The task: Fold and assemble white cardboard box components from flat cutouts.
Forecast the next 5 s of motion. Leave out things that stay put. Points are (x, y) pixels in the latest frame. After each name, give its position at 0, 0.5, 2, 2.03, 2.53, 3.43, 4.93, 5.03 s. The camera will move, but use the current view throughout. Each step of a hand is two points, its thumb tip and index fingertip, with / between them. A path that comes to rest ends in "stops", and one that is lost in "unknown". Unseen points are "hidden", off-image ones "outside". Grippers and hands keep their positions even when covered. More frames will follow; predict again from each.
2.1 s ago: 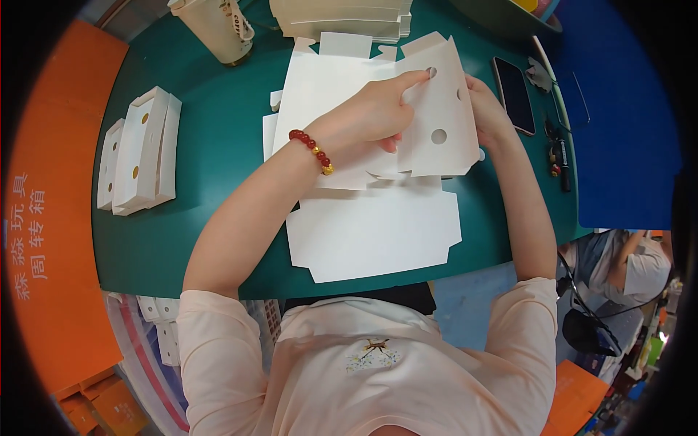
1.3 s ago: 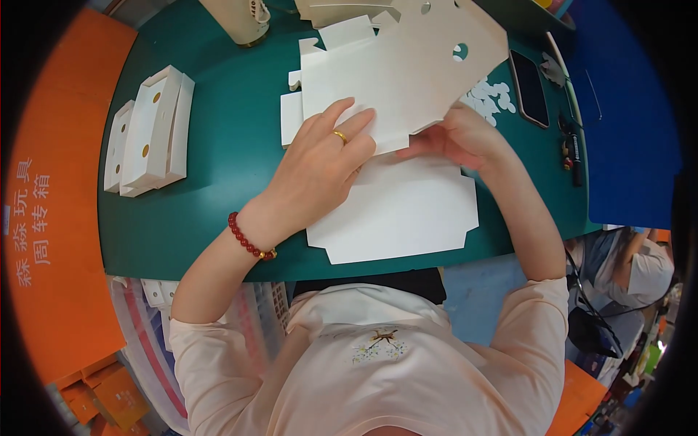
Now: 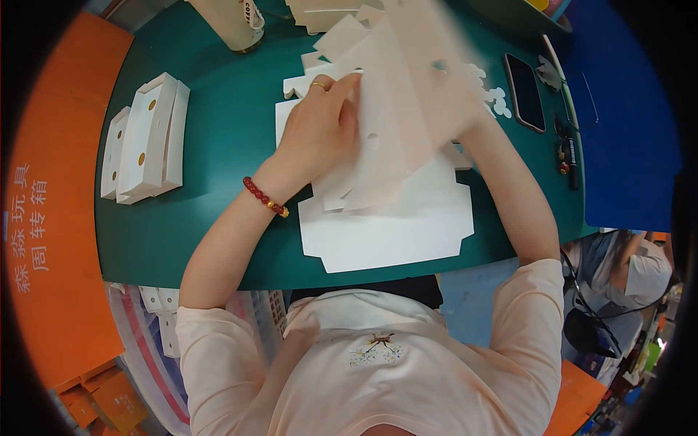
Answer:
white cardboard box cutout with round holes: (387, 107) (357, 104) (347, 115) (348, 114) (359, 126) (366, 139) (364, 137) (350, 140)
left hand: (348, 109)/(356, 82) (358, 124)/(353, 92) (304, 160)/(326, 142) (302, 157)/(325, 139) (319, 159)/(331, 145) (332, 184)/(339, 181) (329, 179)/(346, 169) (325, 179)/(339, 169)
right hand: (382, 72)/(371, 54) (358, 100)/(352, 88) (356, 142)/(352, 93) (357, 136)/(356, 86) (392, 142)/(370, 87) (363, 160)/(362, 149) (414, 160)/(418, 137) (376, 160)/(383, 136)

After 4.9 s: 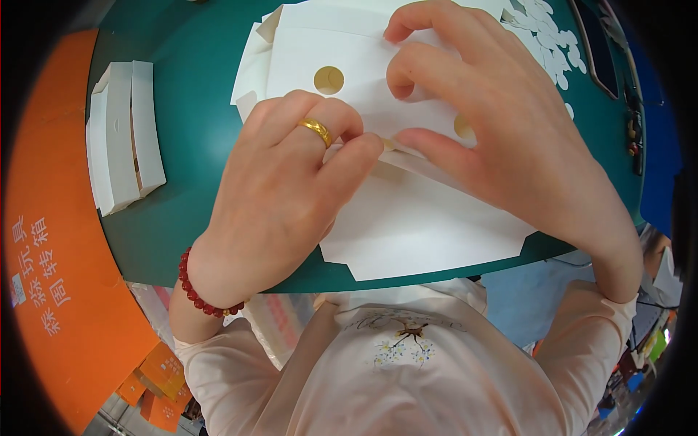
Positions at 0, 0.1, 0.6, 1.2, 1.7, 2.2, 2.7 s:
white cardboard box cutout with round holes: (382, 93) (360, 98) (362, 98) (379, 86) (382, 81) (358, 100) (360, 103)
left hand: (337, 159)/(359, 146) (331, 159)/(349, 146) (333, 153)/(346, 141) (340, 135)/(350, 121) (341, 143)/(358, 130) (332, 173)/(351, 162) (335, 183)/(354, 170)
right hand: (463, 129)/(466, 90) (403, 125)/(410, 85) (373, 111)/(368, 57) (366, 113)/(338, 7) (372, 123)/(368, 14) (300, 154)/(314, 40) (264, 142)/(289, 41)

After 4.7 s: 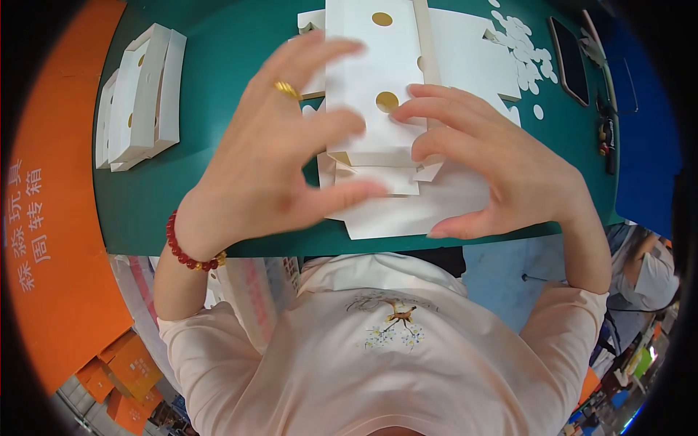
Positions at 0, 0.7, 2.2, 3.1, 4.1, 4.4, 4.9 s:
left hand: (355, 161)/(342, 134) (350, 175)/(328, 176) (320, 161)/(348, 118) (346, 139)/(330, 133) (351, 156)/(350, 147) (351, 156)/(352, 146) (357, 145)/(358, 139)
right hand: (445, 208)/(432, 161) (437, 184)/(434, 170) (413, 149)/(419, 136) (438, 162)/(444, 149) (443, 157)/(439, 147) (426, 137)/(406, 104) (455, 129)/(430, 109)

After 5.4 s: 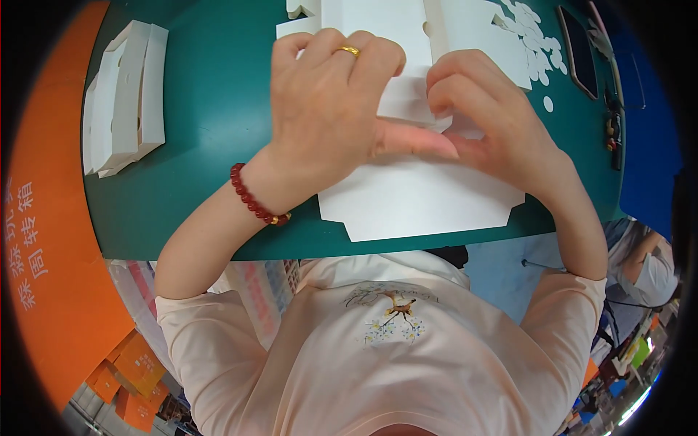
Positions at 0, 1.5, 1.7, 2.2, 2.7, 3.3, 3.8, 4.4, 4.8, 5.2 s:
white cardboard box cutout with round holes: (384, 41) (418, 104) (419, 103) (419, 103) (419, 102) (399, 107) (397, 127) (422, 106) (409, 105) (412, 101)
left hand: (425, 119)/(380, 77) (364, 16)/outside (374, 16)/outside (355, 15)/outside (355, 6)/outside outside (406, 7)/(373, 25) outside (406, 237)/(433, 210) (418, 196)/(421, 183)
right hand: (432, 130)/(443, 111) (414, 6)/outside (416, 6)/outside (435, 5)/outside (413, 0)/outside (413, 17)/(402, 15) (455, 29)/(454, 37) (441, 13)/(435, 4) (532, 165)/(492, 153) (493, 190)/(482, 179)

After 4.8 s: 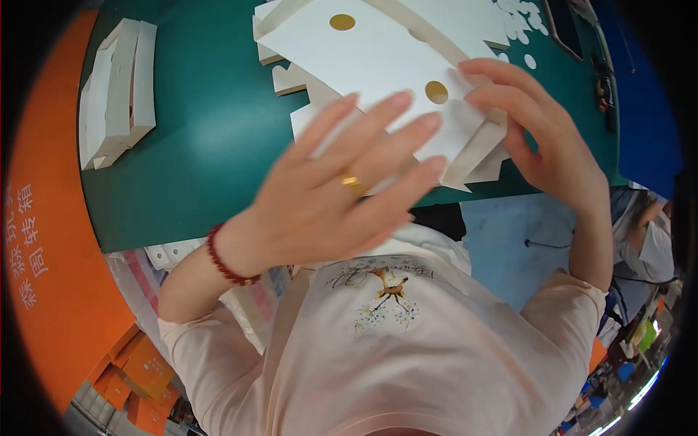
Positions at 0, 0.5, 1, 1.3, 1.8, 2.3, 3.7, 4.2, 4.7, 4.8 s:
white cardboard box cutout with round holes: (387, 63) (387, 55) (389, 42) (392, 43) (391, 47) (388, 49) (393, 55) stops
left hand: (392, 190)/(416, 155) (403, 151)/(404, 134) (409, 125)/(411, 124) (407, 125)/(414, 125) (404, 125)/(415, 127) (405, 126)/(417, 125) (410, 126)/(426, 126) (415, 125)/(433, 124) (421, 123)/(435, 120) (421, 125)/(435, 119)
right hand: (520, 117)/(474, 101) (482, 144)/(467, 127) (450, 128)/(456, 123) (452, 127)/(461, 123) (452, 130)/(460, 123) (450, 125)/(457, 120) (467, 129)/(470, 121) (466, 125)/(463, 116) (463, 127)/(454, 112) (461, 129)/(453, 110)

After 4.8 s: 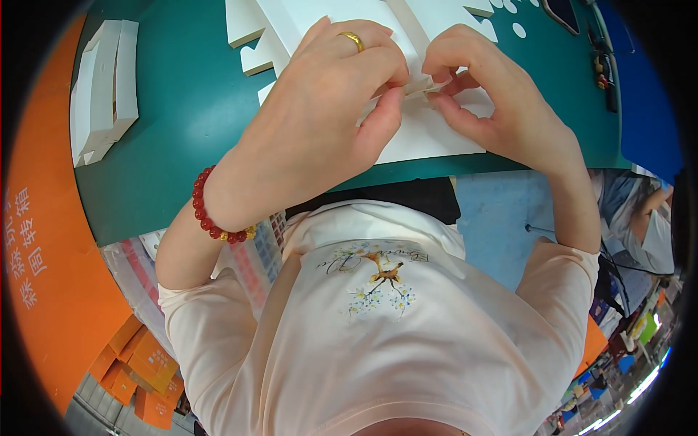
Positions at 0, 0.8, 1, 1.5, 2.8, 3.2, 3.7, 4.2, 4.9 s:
white cardboard box cutout with round holes: (354, 22) (355, 23) (354, 24) (353, 23) (347, 20) (349, 21) (336, 24) (341, 19) (337, 18)
left hand: (391, 93)/(404, 85) (401, 101)/(409, 74) (394, 100)/(405, 78) (393, 105)/(406, 83) (388, 101)/(392, 66) (390, 95)/(390, 69) (393, 93)/(390, 62) (385, 93)/(383, 67) (371, 73)/(383, 61)
right hand: (439, 97)/(424, 74) (442, 96)/(436, 89) (442, 92)/(437, 83) (440, 93)/(434, 81) (437, 107)/(445, 104) (421, 89)/(421, 76) (432, 109)/(438, 101) (417, 75)/(410, 66) (397, 84)/(394, 69)

